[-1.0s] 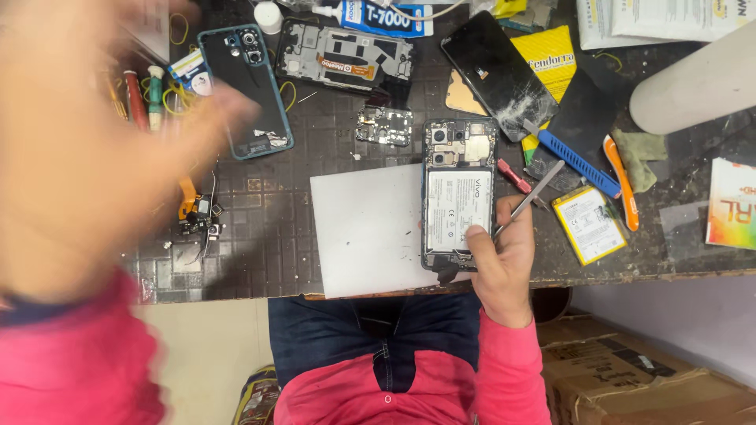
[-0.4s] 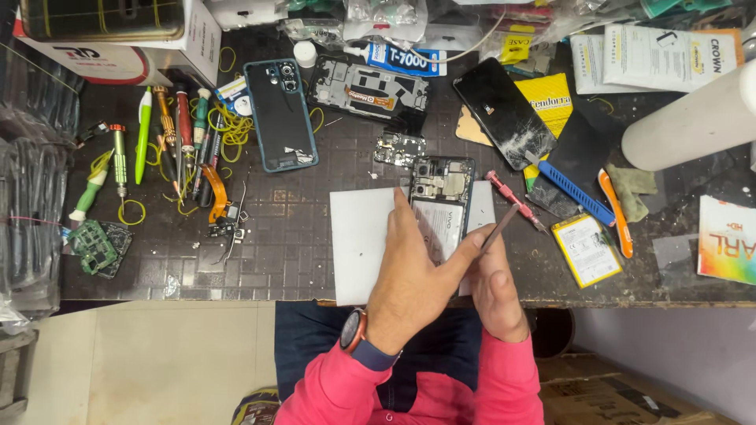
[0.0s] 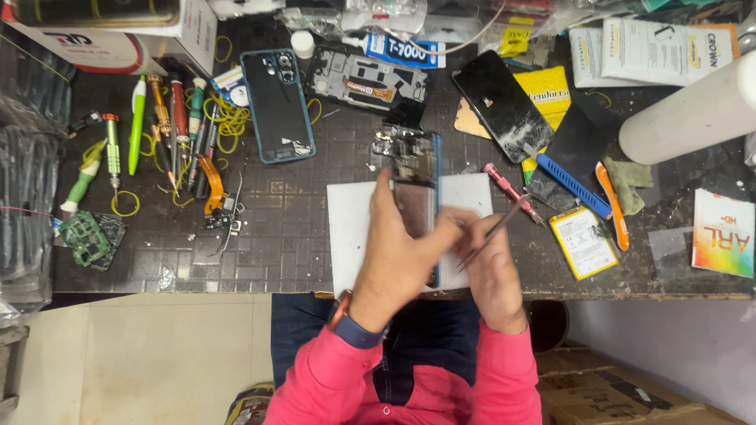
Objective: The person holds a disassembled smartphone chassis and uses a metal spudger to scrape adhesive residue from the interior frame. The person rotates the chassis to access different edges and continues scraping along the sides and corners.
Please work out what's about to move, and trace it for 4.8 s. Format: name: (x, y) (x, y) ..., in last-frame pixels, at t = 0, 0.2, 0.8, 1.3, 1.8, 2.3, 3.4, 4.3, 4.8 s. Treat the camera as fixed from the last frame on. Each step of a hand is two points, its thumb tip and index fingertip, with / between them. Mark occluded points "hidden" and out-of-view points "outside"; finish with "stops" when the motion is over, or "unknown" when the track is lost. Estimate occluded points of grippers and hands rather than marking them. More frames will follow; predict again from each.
disassembled smartphone chassis: (416, 210) (376, 204) (401, 208) (400, 207) (398, 209) (394, 208) (395, 209) (397, 214) (397, 215)
metal tweezers (spudger): (495, 229) (515, 217) (514, 225) (536, 210) (450, 208) (489, 219) (606, 309) (484, 256) (483, 246)
left hand: (441, 215)/(392, 175) (379, 200)/(408, 186) (390, 205)/(393, 195) (405, 208)/(384, 191) (403, 211)/(383, 199) (400, 209)/(380, 199) (400, 209)/(383, 196) (404, 212)/(383, 197) (403, 219)/(383, 193)
right hand: (502, 258)/(474, 238) (509, 230)/(494, 236) (483, 234)/(487, 214) (501, 217)/(500, 212) (420, 218)/(430, 218) (458, 230)/(454, 237) (569, 305)/(566, 304) (450, 243)/(470, 243) (445, 238)/(467, 238)

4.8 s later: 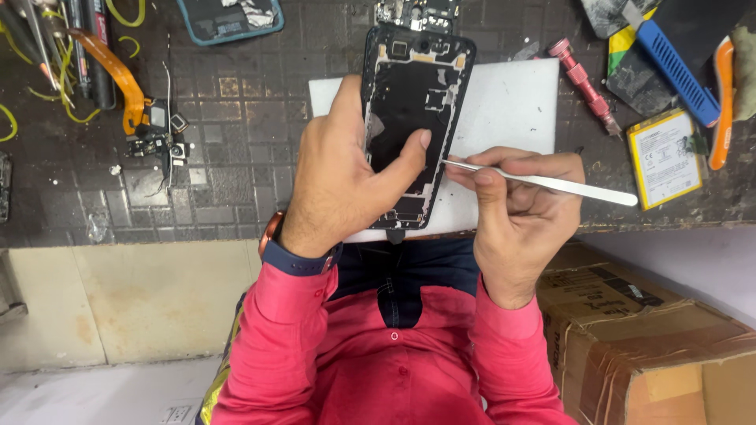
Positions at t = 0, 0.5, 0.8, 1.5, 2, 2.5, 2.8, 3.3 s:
disassembled smartphone chassis: (412, 128) (406, 127) (414, 136) (391, 151) (423, 154) (429, 159) stops
metal tweezers (spudger): (541, 181) (556, 165) (558, 162) (543, 169) (594, 167) (583, 150) (579, 140) (575, 156)
left hand: (422, 134)/(391, 88) (419, 130)/(388, 90) (421, 141)/(398, 97) (421, 134)/(395, 93) (461, 136)/(425, 91) (463, 147)/(434, 92) (460, 147)/(430, 96) (460, 153)/(431, 96)
right hand: (484, 165)/(516, 165) (524, 162)/(536, 148) (525, 158)/(538, 149) (507, 157)/(532, 152) (560, 155)/(573, 148) (553, 141)/(546, 139) (548, 134)/(535, 138) (535, 149)/(544, 145)

